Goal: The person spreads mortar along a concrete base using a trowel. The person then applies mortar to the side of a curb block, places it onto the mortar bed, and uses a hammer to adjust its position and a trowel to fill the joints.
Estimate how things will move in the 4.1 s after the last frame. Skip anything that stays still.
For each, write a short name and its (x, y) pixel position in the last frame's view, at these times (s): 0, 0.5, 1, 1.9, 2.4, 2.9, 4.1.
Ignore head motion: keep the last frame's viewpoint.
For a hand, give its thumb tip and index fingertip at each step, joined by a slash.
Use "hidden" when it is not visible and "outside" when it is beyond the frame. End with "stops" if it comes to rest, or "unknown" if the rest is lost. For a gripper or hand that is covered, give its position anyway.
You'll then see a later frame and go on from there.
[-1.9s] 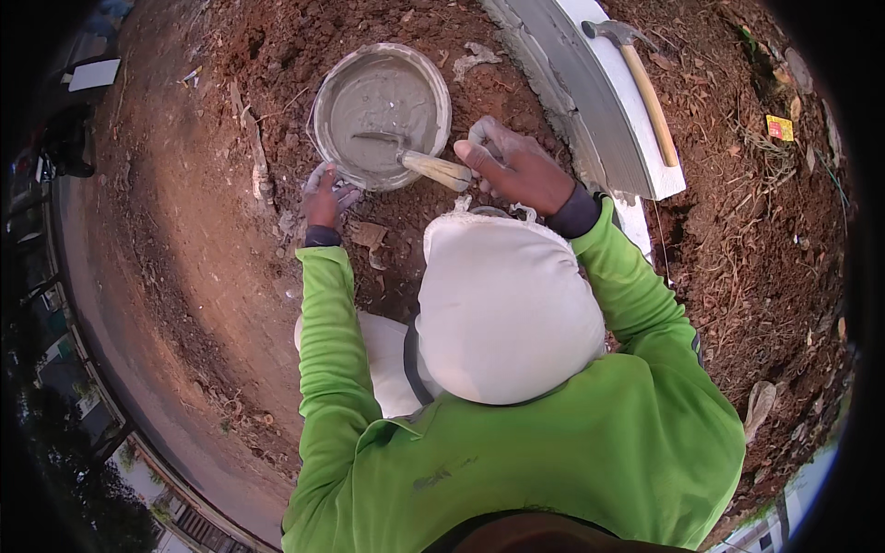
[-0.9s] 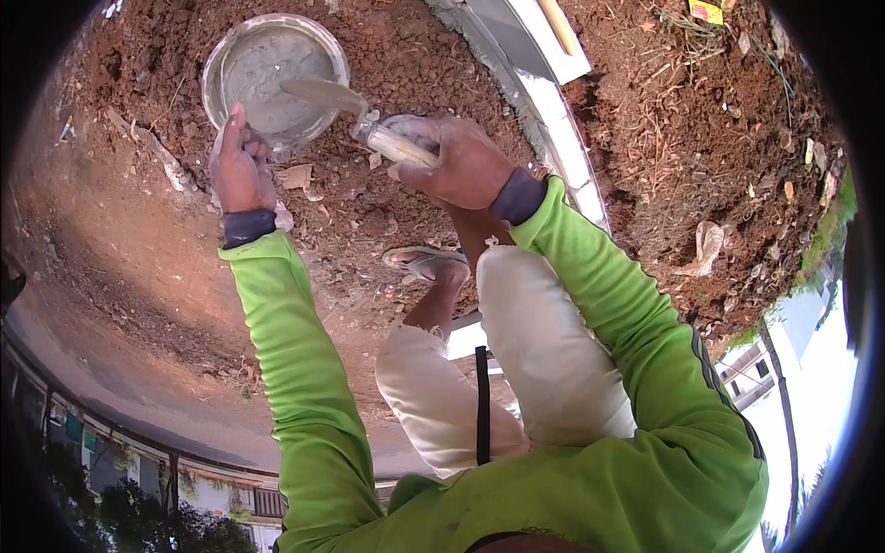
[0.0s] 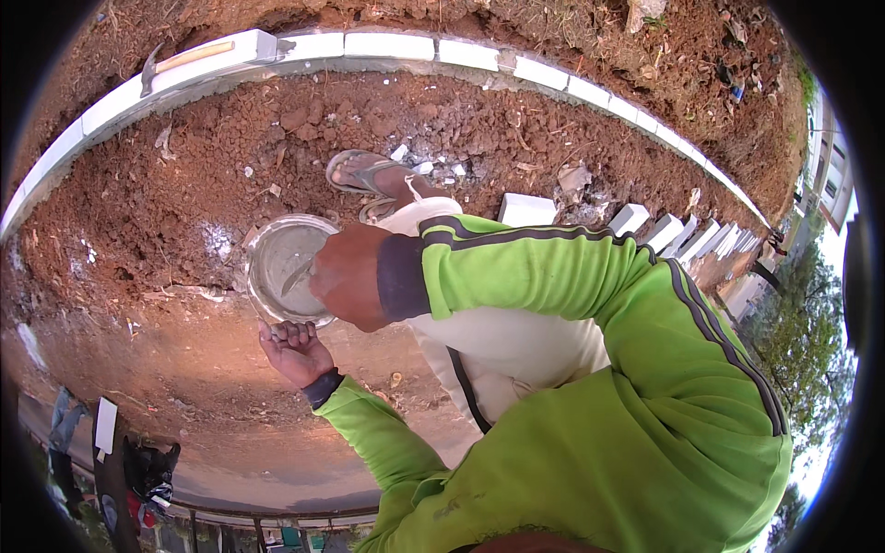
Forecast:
white bucket of mortar: (292, 271) (344, 178) (364, 160) (408, 157) (411, 172) (366, 163) (360, 158)
wooden-handled trowel: (300, 275) (424, 208) (447, 162) (424, 129) (424, 136) (419, 138) (427, 121)
left hand: (255, 326)/(281, 342) (324, 237)/(334, 244) (345, 206)/(361, 208) (346, 194)/(370, 200) (343, 189)/(353, 186) (334, 195)/(328, 180) (330, 187)/(324, 176)
right hand: (364, 300)/(362, 294) (465, 225)/(463, 212) (488, 177)/(470, 160) (467, 136)/(445, 122) (460, 134)/(438, 125) (450, 136)/(439, 121) (443, 117)/(450, 117)

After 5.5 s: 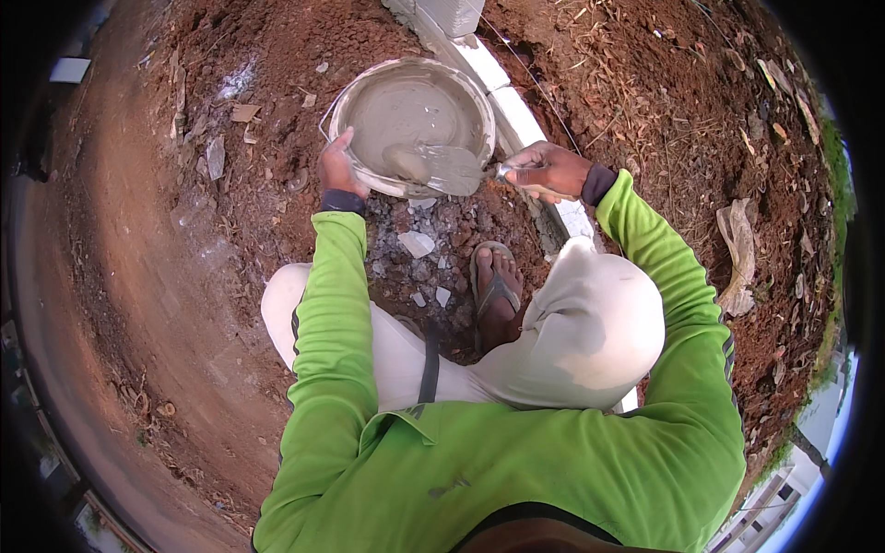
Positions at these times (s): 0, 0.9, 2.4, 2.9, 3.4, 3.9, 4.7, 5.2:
white bucket of mortar: (412, 127) (388, 141) (384, 140) (387, 143) (393, 140) (402, 132) stops
wooden-handled trowel: (487, 171) (506, 93) (505, 87) (510, 102) (514, 111) (515, 117) (448, 143) (492, 154)
left hand: (349, 129)/(361, 122) (328, 146)/(334, 140) (324, 148)/(327, 142) (327, 150)/(329, 143) (331, 149)/(334, 143) (336, 141)/(339, 135) (350, 133)/(351, 131) (338, 131)/(345, 125)
right hand: (509, 177)/(513, 188) (511, 110)/(515, 108) (505, 126)/(514, 104) (508, 137)/(521, 115) (502, 145)/(524, 126) (519, 145)/(530, 129) (485, 148)/(488, 141) (516, 153)/(502, 161)

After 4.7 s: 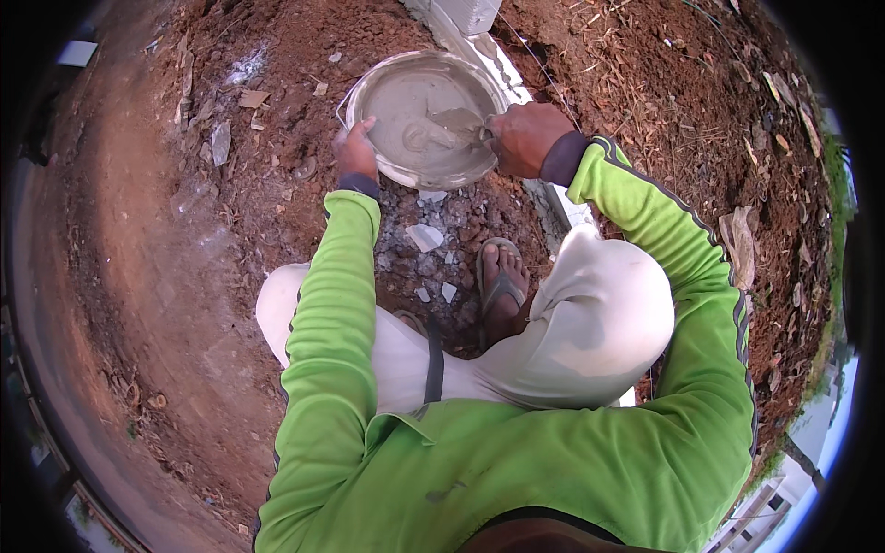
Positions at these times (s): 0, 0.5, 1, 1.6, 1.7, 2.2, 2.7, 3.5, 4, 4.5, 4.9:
white bucket of mortar: (425, 120) (425, 122) (409, 130) (414, 129) (416, 127) (424, 124) (421, 126) (426, 126) (423, 125) (420, 127) (429, 124)
wooden-handled trowel: (469, 135) (512, 149) (522, 92) (547, 128) (548, 130) (546, 124) (531, 98) (532, 106) (553, 155) (554, 176) (567, 170)
left hand: (367, 119)/(368, 118) (355, 117)/(362, 112) (339, 127)/(342, 125) (343, 125)/(348, 122) (346, 124)/(349, 121) (356, 119)/(357, 118) (351, 121)/(355, 120) (352, 120)/(358, 120) (354, 121)/(356, 120) (348, 120)/(355, 119) (365, 111)/(371, 109)
right hand: (506, 143)/(508, 136) (536, 150)/(521, 157) (522, 107)/(526, 108) (546, 159)/(555, 143) (547, 162)/(556, 146) (551, 153)/(555, 135) (531, 117)/(535, 112) (531, 122)/(536, 122) (558, 160)/(562, 165) (561, 186)/(563, 192) (577, 194)/(580, 184)

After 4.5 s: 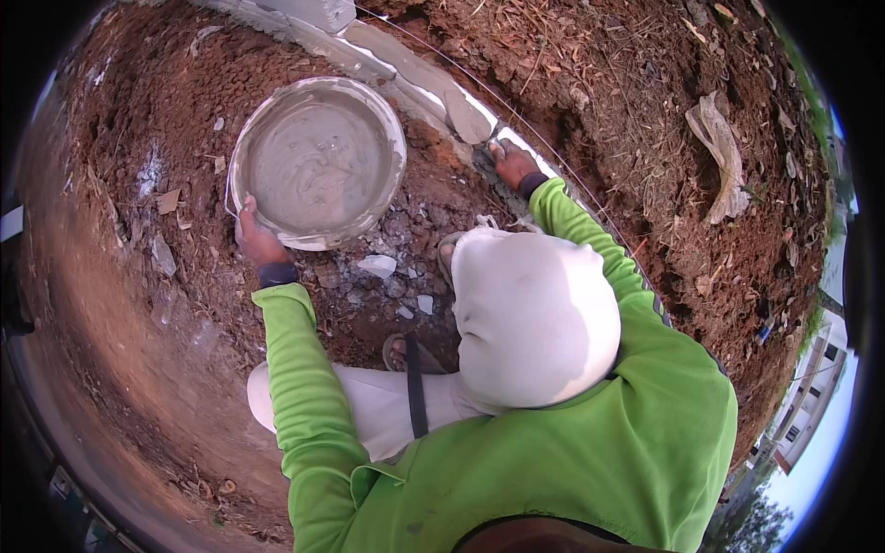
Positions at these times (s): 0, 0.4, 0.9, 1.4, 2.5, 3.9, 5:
wooden-handled trowel: (484, 135) (484, 141) (367, 168) (466, 145) (527, 150) (427, 165) (553, 185)
left hand: (246, 200)/(254, 191) (252, 189)/(261, 176) (246, 184)/(263, 172) (249, 192)/(256, 178) stops
right hand: (495, 145)/(501, 147) (505, 166)/(506, 149) (385, 176)/(394, 157) (484, 145)/(476, 150) (533, 177)/(539, 158) (458, 168)/(438, 169) (559, 211)/(566, 194)

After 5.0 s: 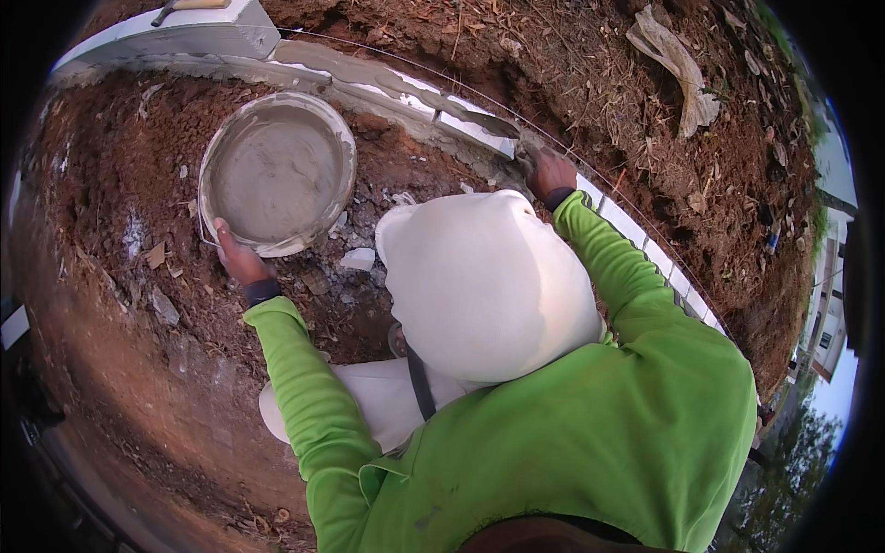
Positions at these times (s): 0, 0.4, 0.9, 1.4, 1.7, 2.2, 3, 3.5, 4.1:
wooden-handled trowel: (512, 141) (514, 143) (522, 143) (513, 152) (513, 147) (316, 109) (486, 145) (545, 158) (555, 157)
right hand: (524, 164)/(527, 146) (529, 170)/(533, 151) (528, 171)/(534, 152) (522, 175)/(527, 157) (522, 176)/(528, 156) (348, 127)/(350, 117) (497, 157)/(498, 149) (557, 187)/(555, 165) (562, 182)/(566, 165)

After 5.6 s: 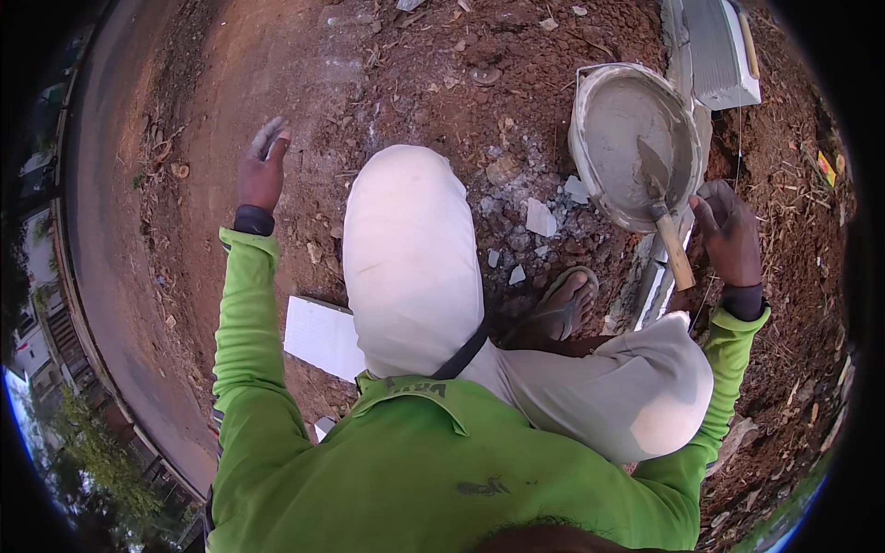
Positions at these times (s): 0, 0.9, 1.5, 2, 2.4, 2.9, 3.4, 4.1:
wooden-handled trowel: (661, 210) (661, 210) (661, 210) (661, 210) (661, 210) (661, 210) (689, 200) (679, 205)
white curb block: (322, 337) (322, 337) (265, 343) (265, 221) (260, 222) (233, 216) (232, 209) (239, 211)
left hand: (286, 135)/(281, 121) (488, 160)/(480, 162) (280, 398)/(244, 400) (242, 217)/(216, 191) (206, 206)/(201, 161) (160, 250)/(127, 223) (173, 267)/(134, 243) (192, 265)/(157, 275)
right hand: (698, 203)/(705, 196) outside (647, 6)/(647, 10) outside (616, 61)/(600, 44) (682, 218)/(703, 192) (704, 224)/(715, 220) (692, 237)/(702, 226)

